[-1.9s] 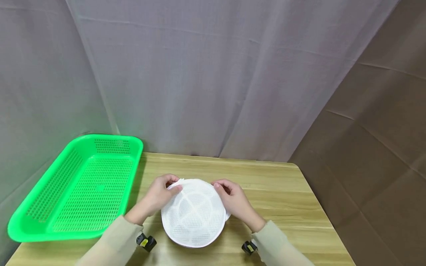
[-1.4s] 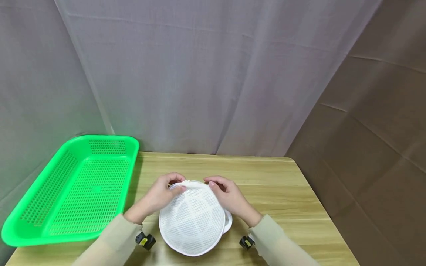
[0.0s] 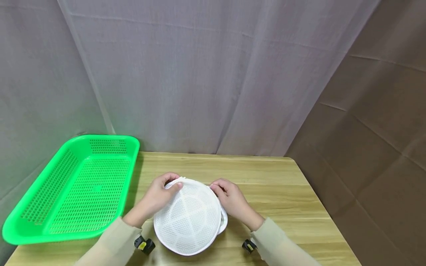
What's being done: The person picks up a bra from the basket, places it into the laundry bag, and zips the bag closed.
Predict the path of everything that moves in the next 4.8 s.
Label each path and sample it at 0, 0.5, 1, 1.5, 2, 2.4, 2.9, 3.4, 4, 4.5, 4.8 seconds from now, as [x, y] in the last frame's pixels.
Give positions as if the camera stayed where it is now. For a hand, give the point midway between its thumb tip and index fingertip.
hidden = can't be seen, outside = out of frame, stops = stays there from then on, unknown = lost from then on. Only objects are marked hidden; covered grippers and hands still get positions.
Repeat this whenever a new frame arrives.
white round mesh laundry bag: [188, 216] [190, 214] [190, 211] [189, 211] [189, 210] [188, 208] [186, 208] [187, 212] [184, 216] stops
left hand: [190, 182] [189, 180] [187, 177] [186, 178] [186, 177] [184, 177] [195, 171] [208, 182] [204, 185] [201, 183] [200, 183]

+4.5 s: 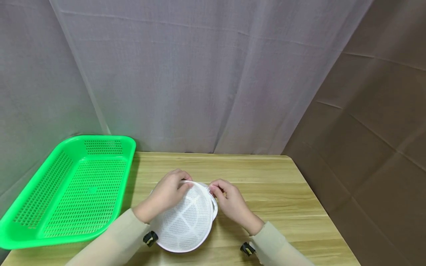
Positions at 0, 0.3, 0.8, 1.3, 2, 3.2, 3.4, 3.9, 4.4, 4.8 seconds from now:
white round mesh laundry bag: [182, 216] [183, 217] [182, 215] [182, 212] [184, 207] [185, 208] [187, 210] [185, 217] stops
left hand: [199, 183] [198, 183] [196, 182] [191, 179] [188, 174] [196, 173] [202, 176] [208, 182] [204, 182] [201, 180]

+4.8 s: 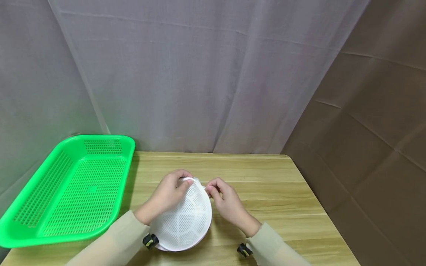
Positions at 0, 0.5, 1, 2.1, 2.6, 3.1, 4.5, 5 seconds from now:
white round mesh laundry bag: [181, 215] [179, 212] [178, 209] [180, 199] [181, 199] [184, 203] [181, 216] [180, 215]
left hand: [199, 179] [195, 176] [191, 173] [179, 167] [184, 166] [202, 172] [201, 181] [198, 180]
right hand: [214, 188] [214, 188] [215, 188] [222, 186] [222, 185] [222, 185] [216, 188] [216, 189]

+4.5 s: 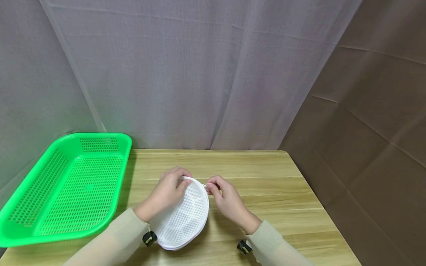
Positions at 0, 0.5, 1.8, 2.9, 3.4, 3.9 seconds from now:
white round mesh laundry bag: [179, 213] [178, 212] [174, 206] [175, 208] stops
left hand: [199, 179] [195, 177] [183, 170] [196, 175] [198, 180] [192, 178]

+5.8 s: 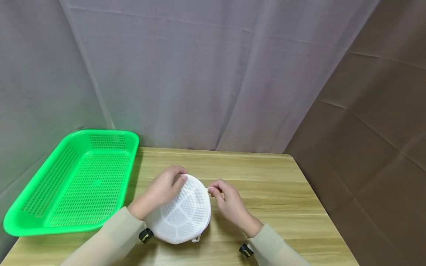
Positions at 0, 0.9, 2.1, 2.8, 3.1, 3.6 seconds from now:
left hand: [194, 175] [202, 183] [196, 179] [191, 175] [186, 172] unknown

